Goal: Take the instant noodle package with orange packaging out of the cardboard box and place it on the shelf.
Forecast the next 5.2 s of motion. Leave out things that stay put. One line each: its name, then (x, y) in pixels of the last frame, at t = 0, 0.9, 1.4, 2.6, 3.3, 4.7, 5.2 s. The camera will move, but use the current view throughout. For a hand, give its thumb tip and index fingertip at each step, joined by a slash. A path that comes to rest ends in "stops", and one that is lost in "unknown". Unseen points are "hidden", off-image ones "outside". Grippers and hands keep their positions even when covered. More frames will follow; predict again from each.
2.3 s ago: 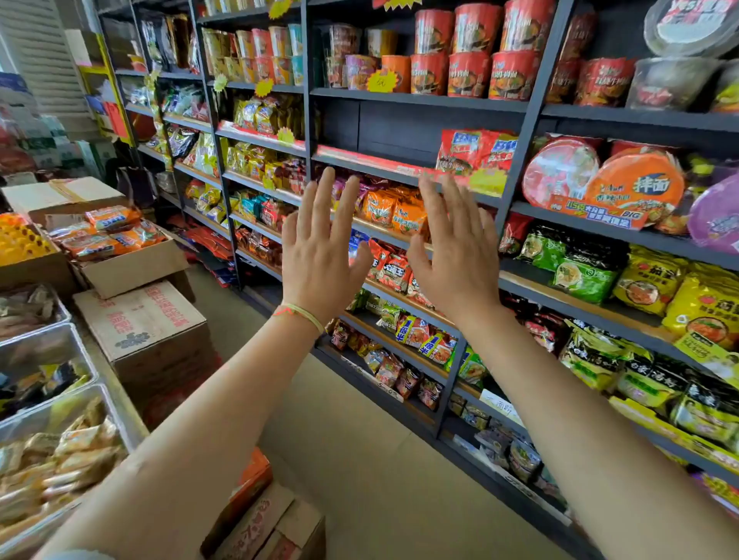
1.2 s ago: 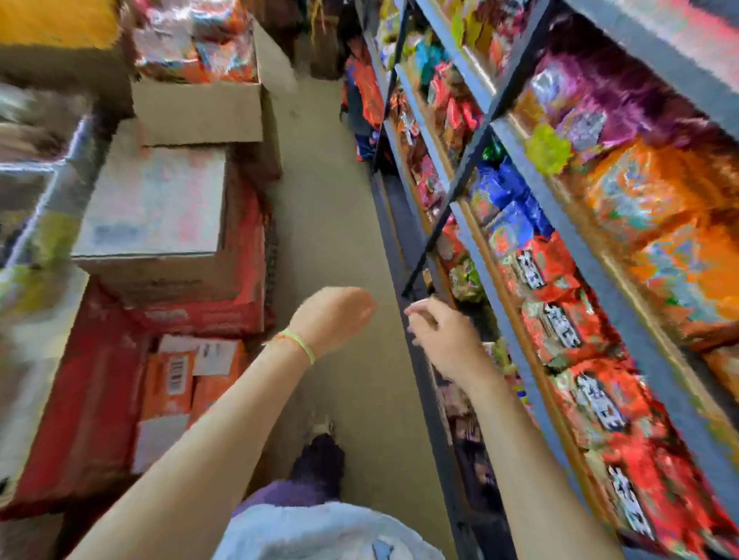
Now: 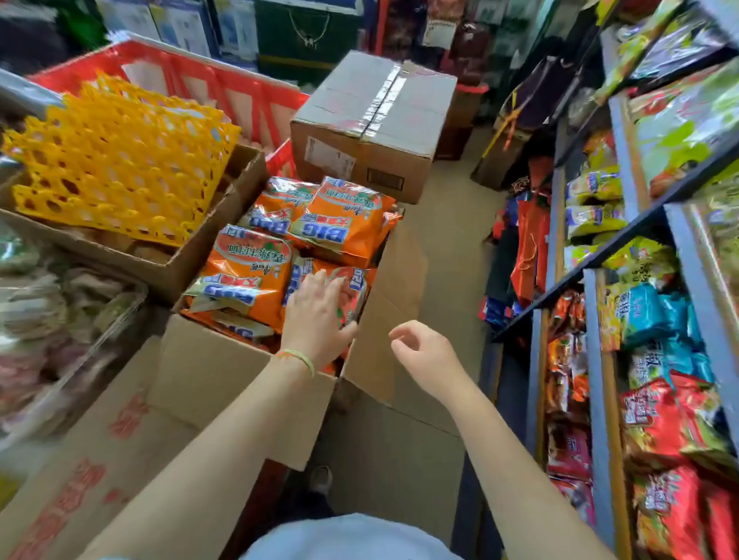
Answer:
orange instant noodle packet: (333, 291) (336, 298) (340, 277) (399, 299) (450, 342) hidden hidden
orange instant noodle packet: hidden hidden hidden (324, 319) (512, 301) hidden hidden
left hand: (359, 320)/(339, 278) (322, 281)/(294, 256) (315, 254)/(326, 265) (321, 317)/(329, 291) (506, 297)/(518, 286) unknown
right hand: (396, 340)/(389, 336) (372, 262)/(368, 277) (404, 264)/(385, 270) (401, 291)/(407, 291) (457, 353)/(480, 325) unknown

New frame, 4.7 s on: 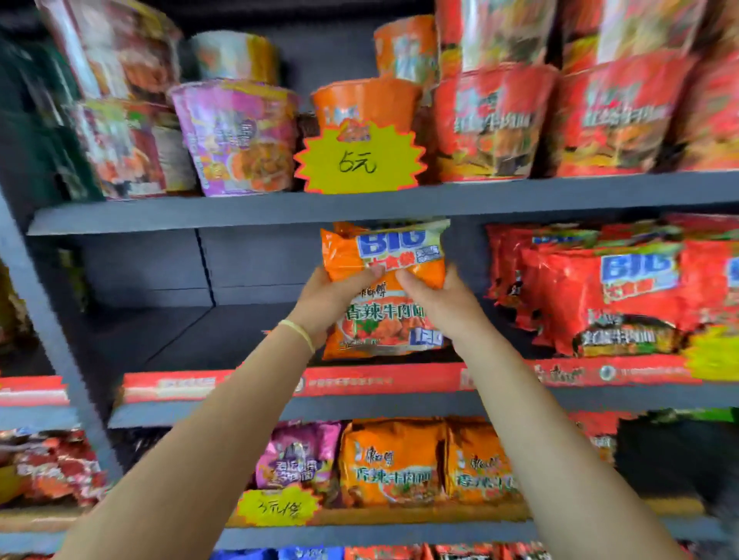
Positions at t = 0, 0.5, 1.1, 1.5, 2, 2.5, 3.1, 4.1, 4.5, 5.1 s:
orange instant noodle packet: (385, 291) (431, 297) (450, 273) (451, 271) (453, 269) hidden hidden hidden hidden hidden
orange instant noodle packet: (352, 230) (429, 245) hidden hidden hidden hidden hidden hidden hidden hidden
left hand: (385, 271)/(374, 266) (428, 326)/(426, 294) (446, 282)/(420, 267) (441, 296)/(419, 274) (428, 278)/(415, 267) (47, 477)/(60, 484) unknown
right hand: (397, 271)/(414, 266) (447, 319)/(459, 279) (473, 312)/(450, 269) (472, 304)/(449, 259) (457, 285)/(456, 264) (79, 417)/(85, 432) unknown

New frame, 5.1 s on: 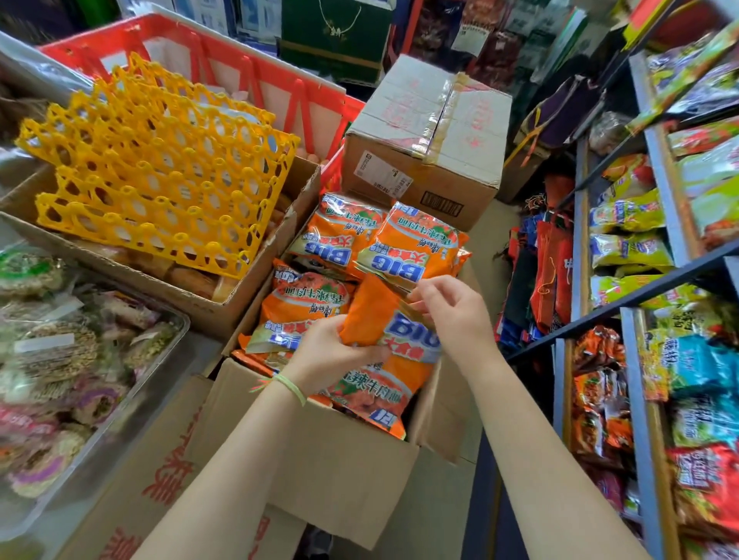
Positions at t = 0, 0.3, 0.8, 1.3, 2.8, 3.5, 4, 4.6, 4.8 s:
orange instant noodle packet: (387, 352) (326, 335) (332, 339) (335, 340) hidden hidden hidden hidden hidden
orange instant noodle packet: (410, 248) (410, 248) (404, 251) (431, 290) hidden hidden hidden hidden hidden
left hand: (390, 350)/(373, 345) (331, 317)/(309, 317) (335, 318)/(310, 320) (338, 318)/(310, 320) unknown
right hand: (420, 279)/(417, 289) (438, 296)/(442, 307) (414, 289)/(412, 298) (501, 300)/(495, 318) unknown

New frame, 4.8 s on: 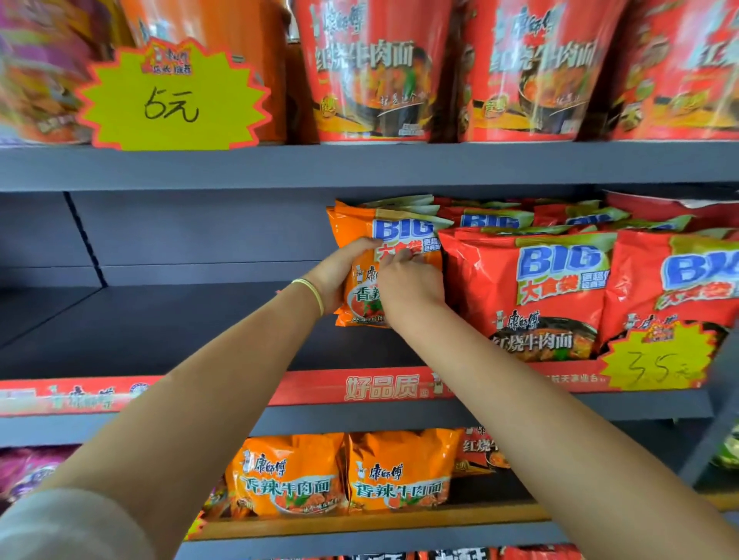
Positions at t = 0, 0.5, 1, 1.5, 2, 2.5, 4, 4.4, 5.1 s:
orange instant noodle packet: (387, 266) (390, 264) hidden hidden hidden hidden hidden hidden (71, 389)
left hand: (385, 245)/(394, 256) (337, 229)/(329, 237) outside unknown
right hand: (401, 289)/(398, 247) (354, 274)/(363, 273) outside unknown

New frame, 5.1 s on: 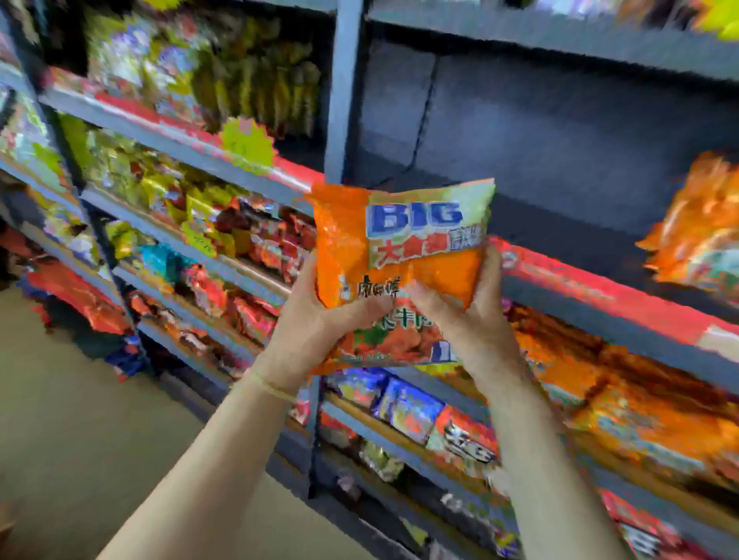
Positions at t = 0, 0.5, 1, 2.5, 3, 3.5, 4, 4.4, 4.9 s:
orange instant noodle packet: (398, 275) outside outside hidden hidden hidden hidden hidden hidden
left hand: (393, 309)/(363, 255) outside outside (242, 342)/(250, 347) outside outside outside outside outside
right hand: (407, 288)/(453, 241) outside outside (275, 321)/(278, 331) outside outside outside outside outside

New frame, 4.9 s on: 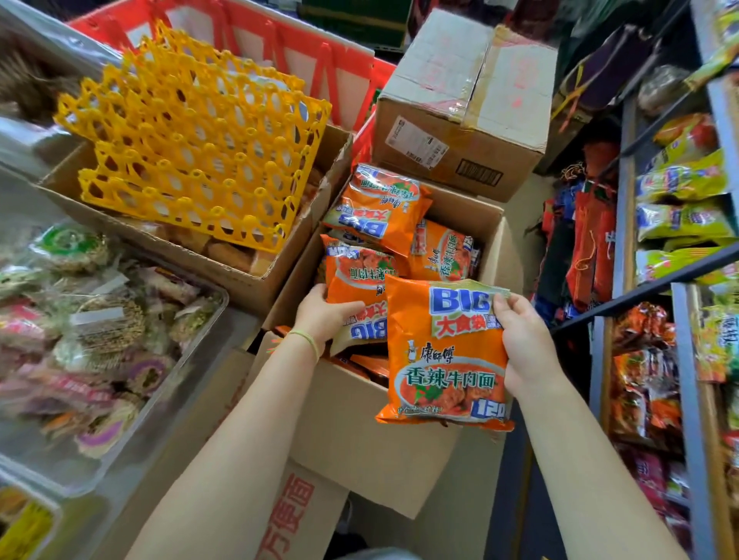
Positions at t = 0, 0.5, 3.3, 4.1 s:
orange instant noodle packet: (448, 352) (459, 362) hidden hidden
orange instant noodle packet: (361, 291) (404, 308) hidden hidden
left hand: (367, 300)/(344, 292) (422, 304)/(425, 267) unknown

